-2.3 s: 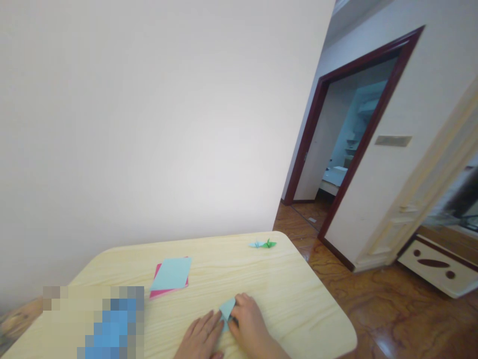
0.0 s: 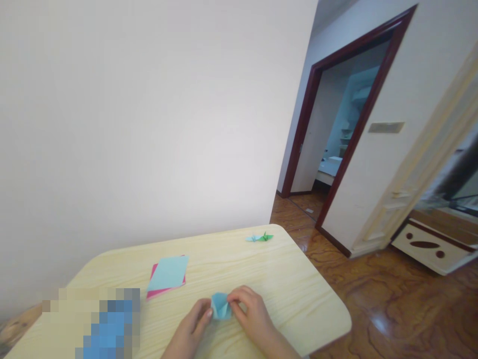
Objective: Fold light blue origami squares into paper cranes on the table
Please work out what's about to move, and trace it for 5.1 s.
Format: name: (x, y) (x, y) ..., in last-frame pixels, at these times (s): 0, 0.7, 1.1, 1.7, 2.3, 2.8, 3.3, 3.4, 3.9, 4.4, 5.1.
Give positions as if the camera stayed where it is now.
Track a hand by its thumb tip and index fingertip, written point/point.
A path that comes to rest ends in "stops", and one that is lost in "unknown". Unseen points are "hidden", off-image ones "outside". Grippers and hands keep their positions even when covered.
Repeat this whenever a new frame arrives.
folded light blue origami paper: (221, 306) (215, 296) (216, 294) (222, 292) (225, 293) (223, 298) (219, 300) (219, 300) (214, 300) (214, 302) (213, 310)
left hand: (215, 310)/(218, 307) (212, 309)/(213, 298) (212, 308)/(215, 297) (216, 310)/(213, 294) (218, 308)/(221, 308) (218, 309)/(220, 304) (216, 310)/(218, 304) (217, 310)/(218, 306) (218, 308)/(221, 303) (216, 307)/(219, 306) (210, 305)/(212, 299)
right hand: (233, 303)/(226, 303) (229, 297)/(228, 294) (222, 304)/(221, 305) (223, 297)/(221, 297) (226, 301)/(226, 292) (223, 308)/(225, 286) (221, 299)/(231, 288) (221, 298)/(232, 291) (222, 298)/(224, 298) (217, 302)/(223, 302) (216, 305)/(213, 303)

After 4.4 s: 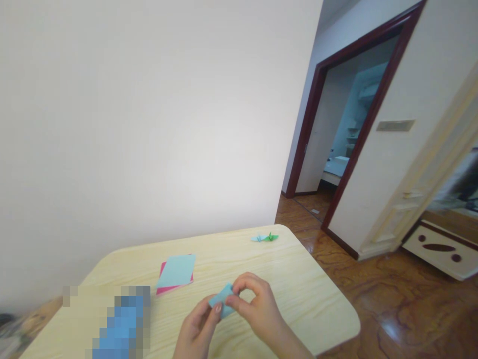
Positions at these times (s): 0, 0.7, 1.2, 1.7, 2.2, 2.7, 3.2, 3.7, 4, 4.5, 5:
folded light blue origami paper: (223, 299) (222, 307) (221, 308) (218, 308) (220, 314) (222, 316) (217, 312) (216, 314) (218, 318) (217, 312) (217, 318)
left hand: (224, 304)/(227, 304) (218, 302)/(220, 296) (217, 305)/(221, 297) (212, 300)/(214, 297) (215, 302)/(215, 298) (218, 304)/(218, 309) (213, 306)/(215, 302) (217, 295)/(213, 304) (220, 300)/(217, 310) (218, 299)/(217, 303) (216, 304)/(215, 310)
right hand: (226, 299)/(231, 299) (224, 302)/(222, 299) (225, 303)/(221, 303) (225, 306)/(225, 300) (226, 301)/(226, 301) (225, 300)/(227, 284) (225, 304)/(224, 306) (222, 296)/(221, 305) (223, 300)/(222, 306) (225, 305)/(221, 308) (221, 309)/(220, 310)

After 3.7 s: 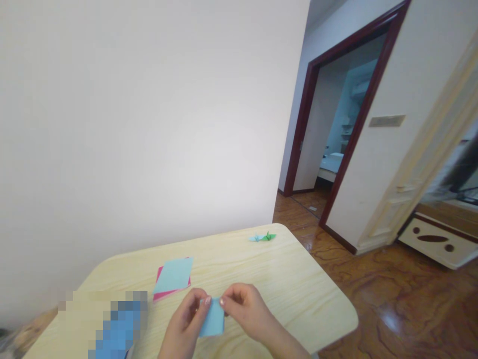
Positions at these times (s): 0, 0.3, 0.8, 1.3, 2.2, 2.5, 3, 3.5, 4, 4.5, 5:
folded light blue origami paper: (213, 317) (216, 321) (214, 316) (214, 322) (216, 297) (220, 293) (216, 289) (214, 300) (215, 308) (220, 309) (228, 314)
left hand: (214, 299)/(209, 308) (217, 303)/(214, 313) (215, 302)/(214, 306) (213, 307)/(212, 314) (208, 292)/(209, 295) (217, 301)/(216, 293) (217, 299)/(214, 294) (216, 305)/(213, 298) (218, 310)/(218, 305) (219, 296)/(216, 293) (226, 338)/(227, 321)
right hand: (219, 299)/(219, 308) (221, 302)/(220, 309) (222, 308)/(218, 311) (218, 312)/(217, 313) (217, 309)/(220, 296) (225, 284)/(226, 287) (224, 297)/(223, 306) (228, 302)/(225, 311) (228, 308)/(224, 315) (226, 304)/(226, 291) (237, 308)/(237, 302)

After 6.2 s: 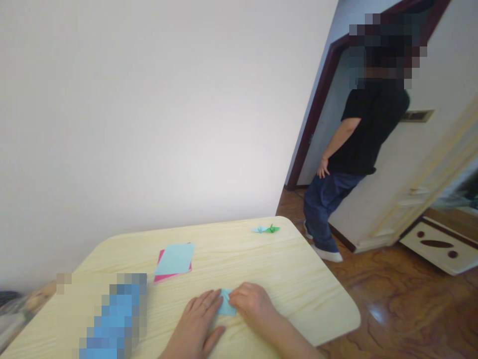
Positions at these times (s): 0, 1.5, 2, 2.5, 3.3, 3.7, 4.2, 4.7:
left hand: (218, 327)/(225, 300) (218, 326)/(227, 301) (218, 326)/(226, 300) (217, 327)/(226, 300) (217, 327)/(226, 300) (218, 327)/(226, 300) (219, 324)/(225, 299) (221, 298)/(222, 299)
right hand: (231, 302)/(228, 307) (233, 304)/(230, 308) (235, 303)/(230, 304) (232, 307)/(230, 310) (233, 299)/(228, 298) (228, 306)/(224, 303) (238, 292)/(232, 287) (232, 296)/(231, 292)

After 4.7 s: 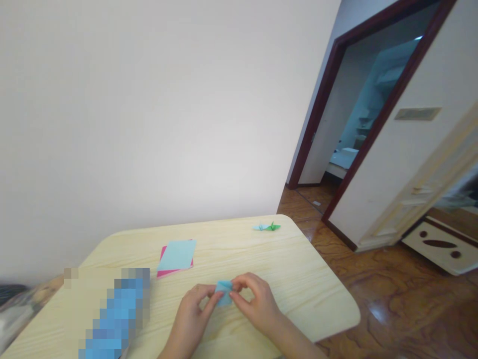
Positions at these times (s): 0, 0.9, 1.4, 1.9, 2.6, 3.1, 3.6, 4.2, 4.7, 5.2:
left hand: (222, 293)/(223, 294) (219, 294)/(221, 292) (218, 294)/(224, 289) (218, 294)/(223, 288) (218, 296)/(224, 289) (218, 296)/(224, 293) (215, 292)/(216, 296) (218, 291)/(215, 297) (224, 285)/(222, 291) (222, 282)/(218, 289)
right hand: (233, 292)/(232, 287) (229, 295)/(224, 291) (229, 292)/(224, 296) (228, 293)/(222, 289) (229, 292)/(223, 294) (231, 294)/(222, 297) (228, 289)/(226, 284) (228, 283)/(226, 285) (231, 274)/(228, 281) (226, 280)/(227, 288)

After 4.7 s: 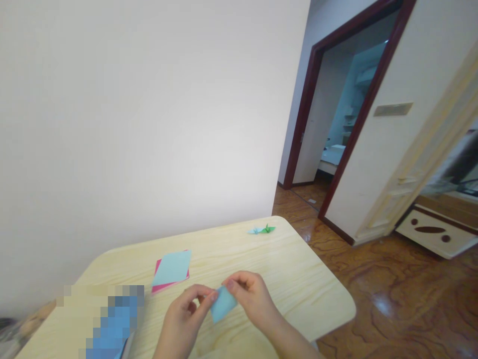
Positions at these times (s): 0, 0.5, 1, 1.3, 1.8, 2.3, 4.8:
left hand: (218, 294)/(217, 300) (215, 291)/(213, 298) (213, 290)/(215, 297) (218, 296)/(217, 300) (214, 291)/(211, 290) (216, 299)/(211, 303) unknown
right hand: (225, 281)/(222, 290) (220, 288)/(222, 296) (224, 282)/(225, 295) (220, 278)/(223, 290) (223, 300)/(224, 290) (225, 306)/(225, 290) (235, 309)/(236, 302)

